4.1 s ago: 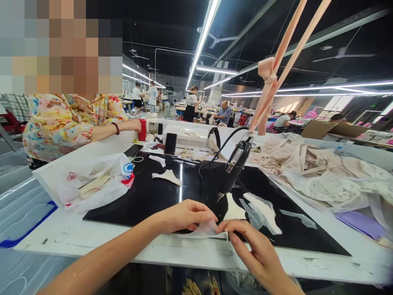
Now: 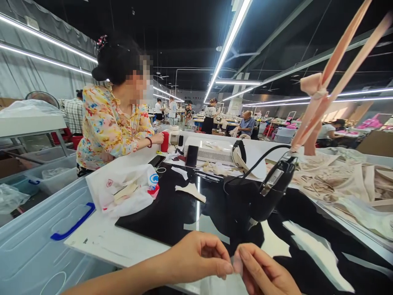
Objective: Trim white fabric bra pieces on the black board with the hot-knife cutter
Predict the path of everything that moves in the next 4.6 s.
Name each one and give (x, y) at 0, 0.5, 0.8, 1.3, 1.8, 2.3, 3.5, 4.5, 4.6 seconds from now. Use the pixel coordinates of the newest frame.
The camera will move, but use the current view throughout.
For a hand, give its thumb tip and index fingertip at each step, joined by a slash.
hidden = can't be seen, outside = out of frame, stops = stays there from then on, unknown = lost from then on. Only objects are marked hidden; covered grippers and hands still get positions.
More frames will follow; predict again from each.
translucent white mesh piece: (228, 277) (223, 284) (220, 277) (220, 250) (216, 242) (216, 236) (216, 250) (206, 247) (203, 244)
left hand: (239, 274)/(228, 266) (230, 273)/(223, 271) (223, 268)/(215, 264) (207, 233)/(197, 237) (201, 227)/(192, 233) (200, 225)/(193, 226) (217, 260)/(217, 244) (213, 238)/(210, 249) (211, 235)/(207, 243)

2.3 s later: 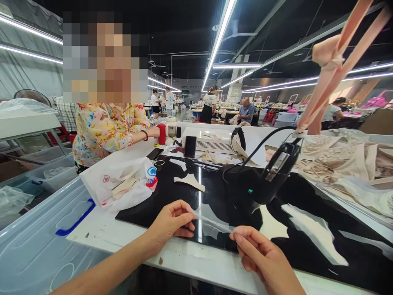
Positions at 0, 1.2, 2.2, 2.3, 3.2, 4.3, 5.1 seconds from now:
translucent white mesh piece: (212, 225) (213, 237) (204, 237) (202, 234) (204, 210) (203, 210) (207, 207)
left hand: (198, 214)/(191, 215) (215, 246)/(214, 231) (211, 226)/(209, 235) (209, 223)/(206, 230) (202, 209)/(199, 209) (200, 208)/(197, 210) (211, 218)/(208, 216)
right hand: (234, 232)/(233, 236) (210, 242)/(212, 252) (215, 232)/(214, 238) (213, 230)/(214, 238) (212, 215)/(208, 210) stops

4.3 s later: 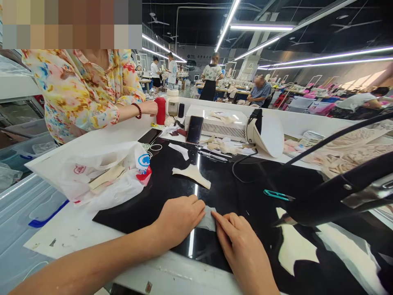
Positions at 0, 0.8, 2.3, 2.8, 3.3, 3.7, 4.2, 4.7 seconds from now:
black hot-knife cutter: (347, 193) (347, 193) (347, 193) (347, 193) (347, 193) (360, 186) (307, 175) (276, 174)
translucent white mesh piece: (207, 218) (213, 215) (213, 212) (211, 210) (222, 228) stops
left hand: (202, 210)/(198, 212) (216, 228)/(212, 222) (221, 236)/(214, 221) (220, 237)/(213, 220) unknown

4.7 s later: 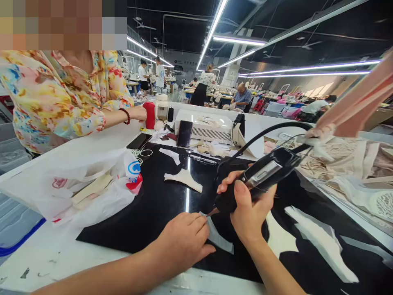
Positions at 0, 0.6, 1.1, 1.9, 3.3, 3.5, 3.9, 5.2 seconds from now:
black hot-knife cutter: (261, 177) (273, 175) (267, 175) (263, 176) (253, 172) (281, 177) (321, 201) (311, 199)
left hand: (216, 252)/(207, 232) (215, 250)/(208, 230) (216, 250)/(209, 231) (215, 251)/(208, 231) (214, 250)/(209, 231) (214, 249)/(210, 230) (212, 245)/(211, 229) (233, 262)/(233, 245)
right hand: (235, 178)/(252, 173) (243, 179)/(261, 171) (240, 178)/(258, 170) (235, 177)/(252, 169) (231, 174)/(246, 166) (251, 178)/(266, 172) (284, 200)/(299, 192) (280, 202)/(298, 199)

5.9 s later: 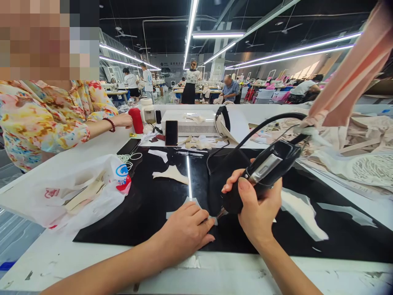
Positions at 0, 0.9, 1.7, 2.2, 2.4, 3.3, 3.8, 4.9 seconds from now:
black hot-knife cutter: (264, 170) (266, 170) (266, 171) (213, 162) (209, 161) (200, 166) (200, 165) (191, 161)
left hand: (214, 240)/(215, 223) (215, 239)/(215, 223) (178, 218)/(184, 207) (169, 216)/(173, 211) (167, 219)/(173, 212) (162, 222)/(170, 214) (162, 224)/(170, 212) (164, 226)/(168, 216)
right hand: (238, 177)/(252, 173) (239, 176)/(252, 176) (234, 180)/(249, 170) (189, 172)/(204, 162) (183, 171)/(199, 161) (182, 172)/(197, 164) (180, 171)/(192, 169) (170, 168)/(184, 159)

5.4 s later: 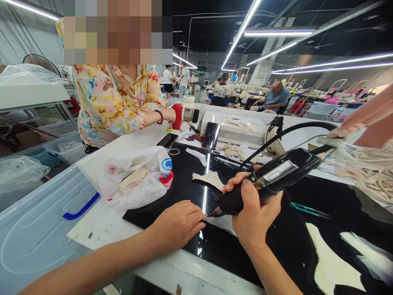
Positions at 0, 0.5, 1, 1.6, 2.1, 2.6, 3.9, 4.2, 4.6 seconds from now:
black hot-knife cutter: (271, 178) (270, 181) (284, 188) (325, 199) (313, 193) (299, 183) (299, 193) (303, 195) (304, 191)
left hand: (205, 225)/(207, 222) (202, 222)/(209, 218) (202, 229)/(210, 225) (208, 238)/(203, 238) (210, 252)/(229, 227) (210, 254)/(227, 222) (209, 257)/(228, 220) (210, 257)/(228, 219) (212, 241)/(229, 222)
right hand: (242, 177)/(255, 171) (238, 180)/(253, 173) (262, 187)/(269, 187) (282, 197)/(294, 197) (274, 191)/(287, 186) (259, 184)/(275, 176) (257, 192)/(273, 182) (259, 195)/(275, 183) (263, 191)/(279, 180)

